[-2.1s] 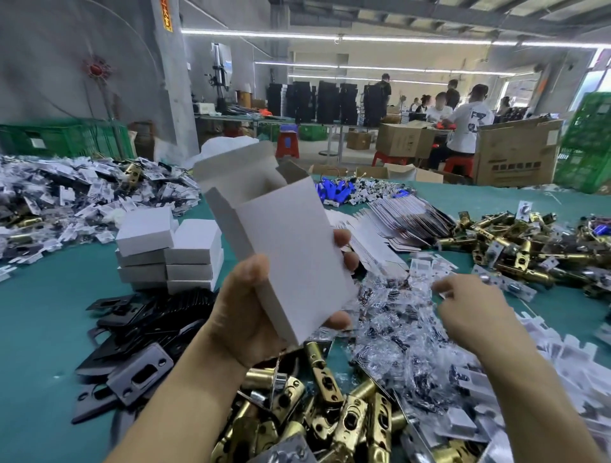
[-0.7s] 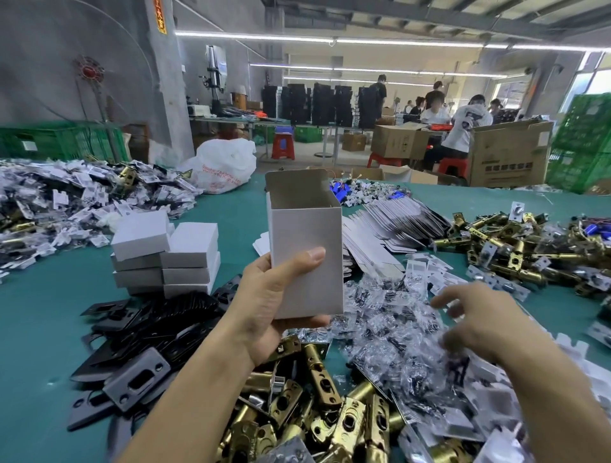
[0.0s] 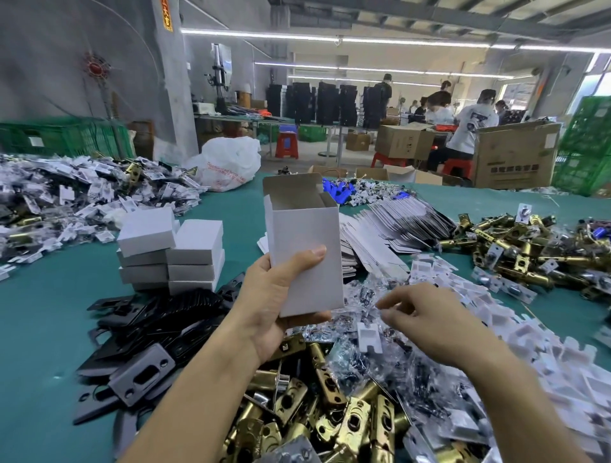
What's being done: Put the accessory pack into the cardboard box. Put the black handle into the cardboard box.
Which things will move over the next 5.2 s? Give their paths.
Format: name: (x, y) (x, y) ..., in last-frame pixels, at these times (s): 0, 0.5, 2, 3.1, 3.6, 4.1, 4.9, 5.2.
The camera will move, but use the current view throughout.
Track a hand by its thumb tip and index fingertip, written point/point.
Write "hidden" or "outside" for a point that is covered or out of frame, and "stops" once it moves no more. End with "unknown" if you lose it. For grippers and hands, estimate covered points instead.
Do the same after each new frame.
white cardboard box: (304, 254) (318, 256) (353, 280) (357, 273) (373, 259) (368, 272) (333, 295) (334, 285)
white plastic insert: (368, 337) (386, 278) (372, 228) hidden hidden hidden hidden hidden
black metal strike plate: hidden hidden (243, 295) (243, 295) (262, 295) (258, 277) (340, 234) (330, 243)
left hand: (329, 256)/(316, 246) (346, 267)/(330, 247) (380, 317)/(368, 288) (353, 305)/(346, 271) (251, 303)/(251, 290) (250, 270)/(248, 278) (330, 230)/(336, 223) (317, 227)/(328, 214)
right hand: (380, 307)/(373, 307) (381, 269)/(385, 259) (378, 224)/(379, 226) (354, 288)/(357, 266) (370, 276)/(383, 255) (367, 283)/(377, 266) (334, 308)/(334, 275) (337, 299)/(350, 271)

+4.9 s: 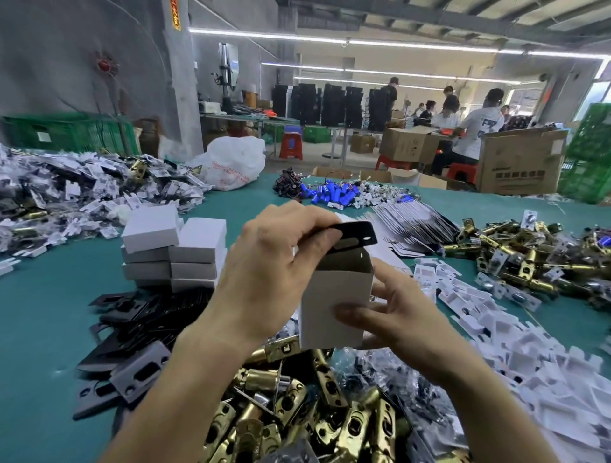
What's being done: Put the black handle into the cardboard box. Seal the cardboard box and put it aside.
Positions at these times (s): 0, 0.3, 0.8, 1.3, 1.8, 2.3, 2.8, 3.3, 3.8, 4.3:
white cardboard box: (336, 298) (337, 287) (338, 286) (357, 251) (312, 236) (344, 276) (370, 302) (367, 306) (364, 300) (341, 297)
black metal strike plate: (346, 237) (334, 246) hidden hidden hidden hidden hidden hidden hidden hidden
small clear bag of screws: hidden hidden hidden hidden (344, 366) (424, 233) (370, 253) hidden hidden hidden
left hand: (335, 231)/(341, 225) (322, 229)/(333, 216) (313, 236)/(326, 235) (363, 259)/(360, 249) (322, 231)/(317, 227) (360, 299)/(346, 278) (380, 325)/(381, 305) (379, 326)/(378, 304) (378, 319)/(375, 295) (358, 304)/(363, 292)
right hand: (336, 311)/(337, 278) (340, 302)/(354, 274) (339, 308)/(348, 275) (369, 268)/(357, 248) (332, 375)/(347, 352) (433, 228)/(454, 213) (383, 249)/(380, 253) (353, 302)/(345, 266) (365, 298)/(349, 272) (375, 277)/(364, 250)

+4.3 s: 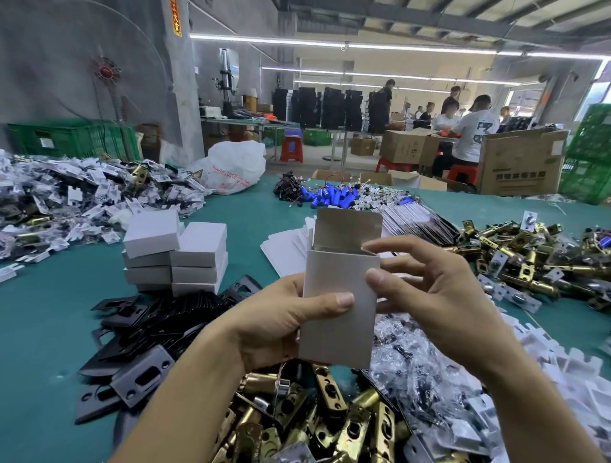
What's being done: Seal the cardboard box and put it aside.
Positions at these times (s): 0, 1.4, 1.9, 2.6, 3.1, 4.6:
white cardboard box: (340, 300) (328, 335) (330, 334) (331, 334) (336, 337) (338, 309)
left hand: (357, 307)/(362, 295) (341, 310)/(324, 292) (332, 271)/(325, 267) (338, 311)/(326, 275) (343, 308)/(345, 264) (348, 302)/(338, 256)
right hand: (373, 280)/(362, 254) (364, 273)/(346, 278) (351, 285)/(351, 280) (358, 286)/(352, 281) (348, 280)/(362, 287) (359, 282)/(357, 264)

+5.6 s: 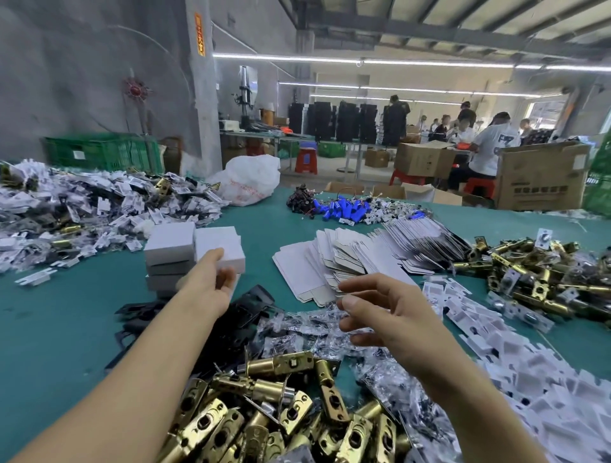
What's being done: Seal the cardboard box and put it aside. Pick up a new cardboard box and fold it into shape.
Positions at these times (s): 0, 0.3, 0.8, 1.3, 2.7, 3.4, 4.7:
white cardboard box: hidden hidden hidden hidden (310, 267) (316, 264) (339, 278)
golden metal door latch: (330, 392) (330, 392) (326, 377) (323, 364) (326, 365) (331, 395) (327, 392)
stack of flat white box blanks: (339, 258) (339, 258) (339, 258) (342, 262) (317, 296) (286, 274) (286, 274)
left hand: (228, 248)/(224, 257) (211, 241)/(208, 251) (315, 274)/(317, 276) (338, 279)/(325, 284) (337, 295)/(295, 280) (308, 261)/(304, 277) (371, 317)/(358, 255)
right hand: (345, 298)/(338, 288) (338, 306)/(333, 297) (313, 359)/(318, 356) (309, 365)/(317, 358) (308, 364)/(313, 355) (311, 361)/(317, 355) (348, 335)/(340, 267)

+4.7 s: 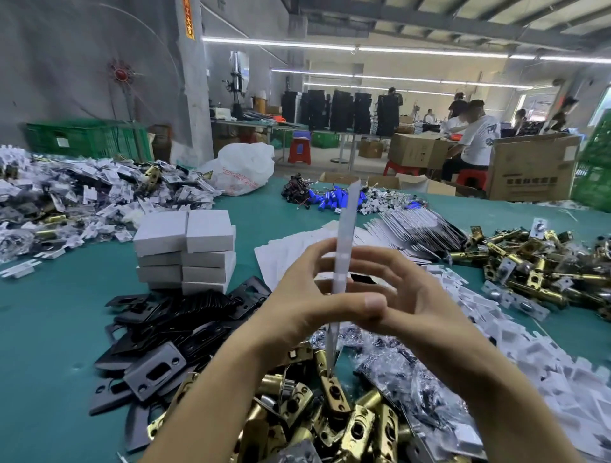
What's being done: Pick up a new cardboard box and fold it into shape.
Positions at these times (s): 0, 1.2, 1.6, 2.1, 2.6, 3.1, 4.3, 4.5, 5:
white cardboard box: (342, 267) (337, 325) (340, 316) (329, 324) (338, 326) (357, 330) (332, 314) (336, 319) (337, 315)
left hand: (377, 308)/(360, 243) (361, 288)/(388, 291) (363, 290)/(389, 292) unknown
right hand: (352, 326)/(342, 256) (339, 293)/(343, 266) (344, 273)/(365, 275) (350, 281)/(345, 233) (354, 281)/(347, 230) (350, 270)/(351, 243) (358, 289)/(352, 262) (361, 285)/(356, 265) (369, 284)/(369, 263)

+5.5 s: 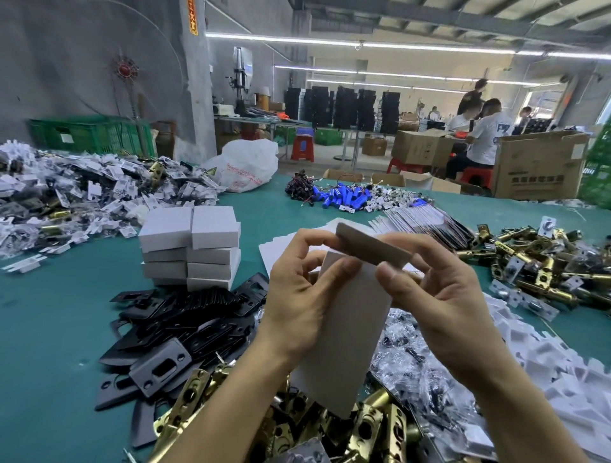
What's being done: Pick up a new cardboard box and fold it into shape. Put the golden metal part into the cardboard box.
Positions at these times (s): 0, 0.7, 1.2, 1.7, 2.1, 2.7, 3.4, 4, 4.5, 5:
white cardboard box: (347, 317) (355, 324) (353, 327) (351, 328) (352, 328) (363, 231) (293, 239) (297, 247) (315, 265) (332, 270)
golden metal door latch: hidden hidden hidden hidden hidden (338, 382) (332, 369) (359, 295) (363, 287) (385, 294)
left hand: (361, 260)/(349, 244) (376, 267)/(353, 237) (372, 269)/(356, 237) (353, 260)/(355, 239) (349, 256)/(353, 263) (343, 217)/(365, 267) (307, 223)/(322, 233) (270, 217)/(335, 243) (286, 226)/(347, 256) (310, 228)/(375, 268)
right hand: (376, 270)/(369, 246) (380, 265)/(381, 254) (379, 264)/(375, 258) (377, 278)/(366, 257) (379, 301)/(360, 259) (375, 263)/(405, 227) (319, 393)/(324, 350) (385, 254)/(378, 271) (363, 263)/(358, 242) (333, 307)/(342, 272)

